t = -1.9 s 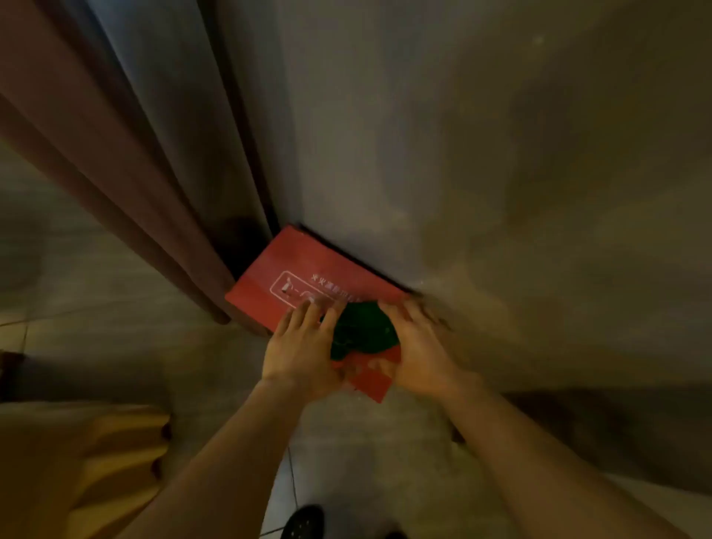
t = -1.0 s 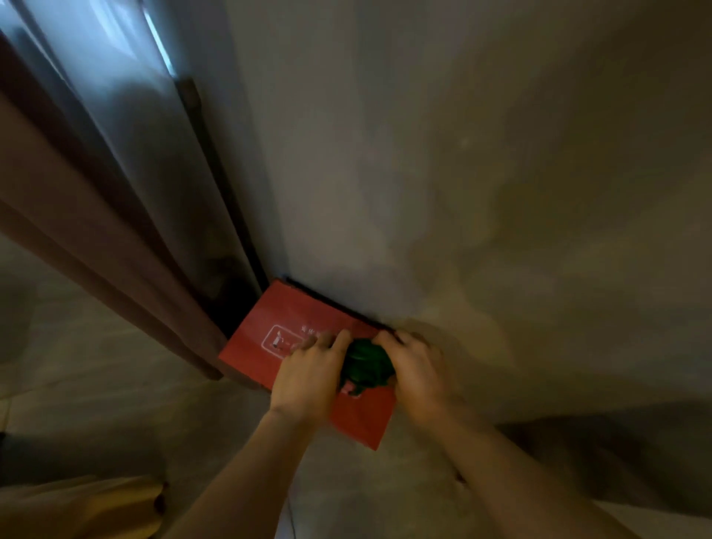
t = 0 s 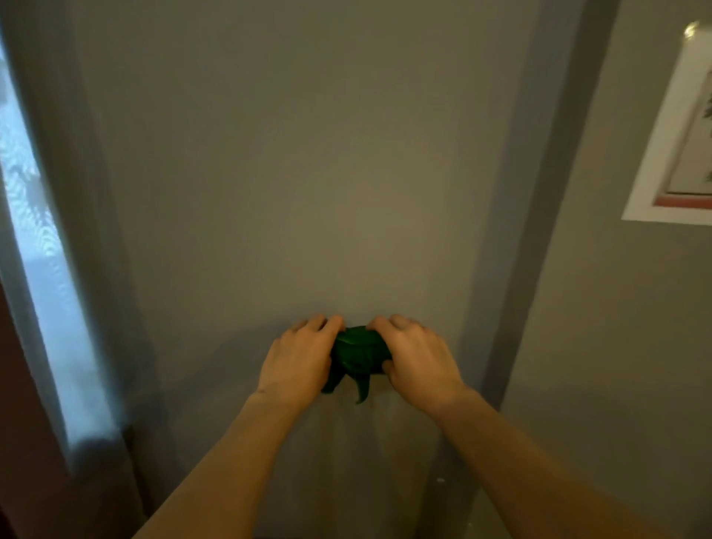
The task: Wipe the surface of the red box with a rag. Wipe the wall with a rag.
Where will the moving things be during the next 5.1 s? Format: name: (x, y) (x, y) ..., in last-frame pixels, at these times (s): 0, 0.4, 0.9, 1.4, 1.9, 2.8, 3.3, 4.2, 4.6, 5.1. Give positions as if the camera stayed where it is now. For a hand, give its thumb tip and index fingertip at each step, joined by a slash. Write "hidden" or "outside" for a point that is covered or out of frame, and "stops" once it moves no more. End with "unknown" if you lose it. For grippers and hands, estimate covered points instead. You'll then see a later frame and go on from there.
green rag: (359, 353) (482, 382) outside outside (696, 494) outside outside outside outside outside
left hand: (324, 351)/(335, 329) (435, 373)/(450, 349) outside outside (636, 473)/(653, 454) outside outside outside outside outside
right hand: (389, 360)/(375, 333) (521, 390)/(503, 355) outside outside outside/(711, 464) outside outside outside outside outside

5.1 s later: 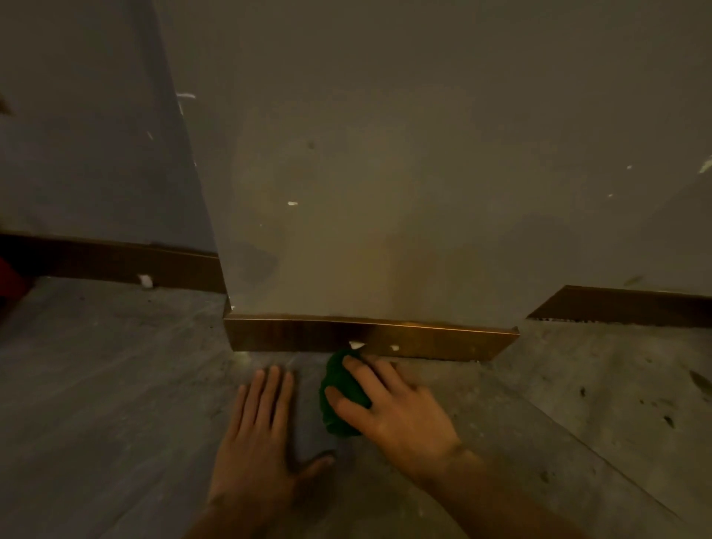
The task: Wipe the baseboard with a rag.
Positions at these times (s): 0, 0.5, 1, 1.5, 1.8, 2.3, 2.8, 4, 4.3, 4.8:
green rag: (344, 391) (334, 357) (355, 360) (418, 363) (464, 364) (438, 376) (368, 406) (674, 317) (707, 342) (669, 349)
left hand: (339, 455)/(289, 374) (334, 457)/(287, 386) (333, 455)/(294, 380) (333, 455)/(296, 379) (332, 454)/(294, 378) (338, 454)/(298, 370) (386, 449)/(372, 348) (635, 305)/(650, 260) (677, 335)/(682, 302) (649, 350)/(665, 323)
right hand: (363, 431)/(337, 395) (350, 377)/(320, 348) (380, 370)/(355, 352) (451, 380)/(423, 360) (494, 383)/(455, 359) (466, 416)/(436, 374) (378, 429)/(364, 357) (682, 328)/(682, 263) (710, 356)/(709, 298) (669, 364)/(668, 320)

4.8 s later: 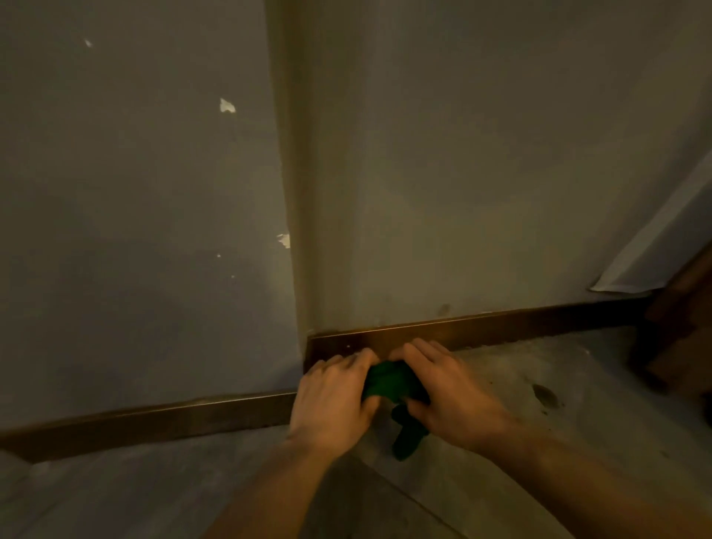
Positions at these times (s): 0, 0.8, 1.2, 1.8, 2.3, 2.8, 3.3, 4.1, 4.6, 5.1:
green rag: (394, 389) (384, 403) (377, 408) (354, 369) (356, 362) (377, 360) (438, 349) (412, 378) (392, 396) (349, 394)
left hand: (382, 392)/(383, 365) (375, 400)/(370, 379) (375, 416)/(365, 391) (388, 429)/(344, 386) (387, 428)/(341, 389) (388, 429)/(343, 385) (389, 428)/(342, 383) (421, 418)/(381, 348) (375, 402)/(380, 366) (316, 397)/(330, 353)
right hand: (403, 402)/(386, 362) (387, 423)/(374, 370) (394, 431)/(362, 381) (375, 377)/(350, 365) (367, 381)/(344, 359) (396, 371)/(379, 358) (461, 365)/(439, 348) (426, 396)/(411, 352) (383, 431)/(379, 356) (370, 406)/(349, 363)

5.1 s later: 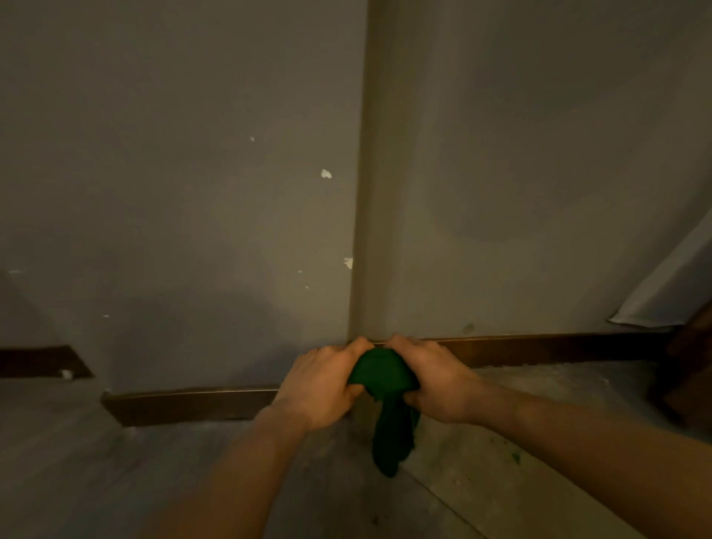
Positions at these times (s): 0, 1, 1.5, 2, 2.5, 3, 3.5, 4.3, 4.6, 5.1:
green rag: (386, 385) outside outside outside (3, 372) outside (22, 385) (60, 378) (83, 373) (48, 419)
left hand: (360, 385)/(372, 351) outside outside outside outside (20, 467)/outside (20, 465)/outside (18, 466)/outside (16, 467)/outside (8, 460)/outside
right hand: (403, 396)/(387, 360) outside outside outside (3, 388)/outside (26, 417)/outside (49, 392)/(25, 381) (87, 385)/(84, 378) (92, 391)/(95, 383) (58, 415)/(45, 405)

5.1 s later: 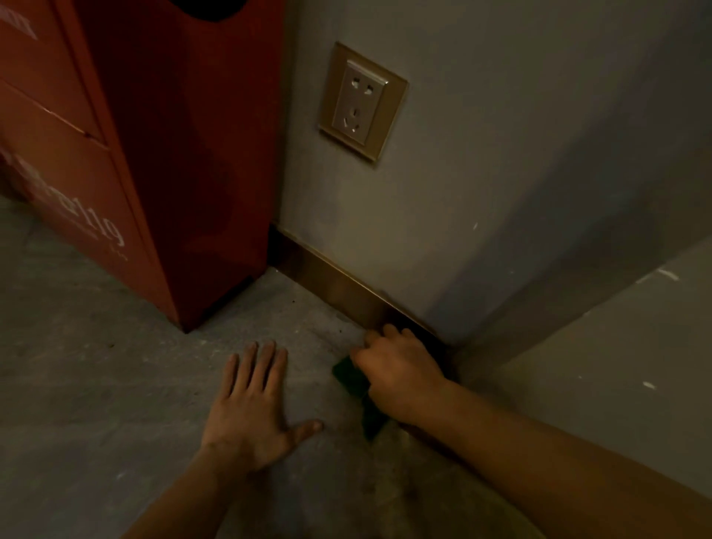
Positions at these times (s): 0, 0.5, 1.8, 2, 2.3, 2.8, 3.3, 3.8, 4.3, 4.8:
green rag: (360, 386) (325, 391) outside outside hidden hidden hidden hidden hidden hidden
left hand: (325, 419)/(283, 341) (340, 428)/(332, 345) outside/(671, 499) outside unknown
right hand: (374, 389)/(359, 363) (329, 401)/(339, 355) outside outside unknown

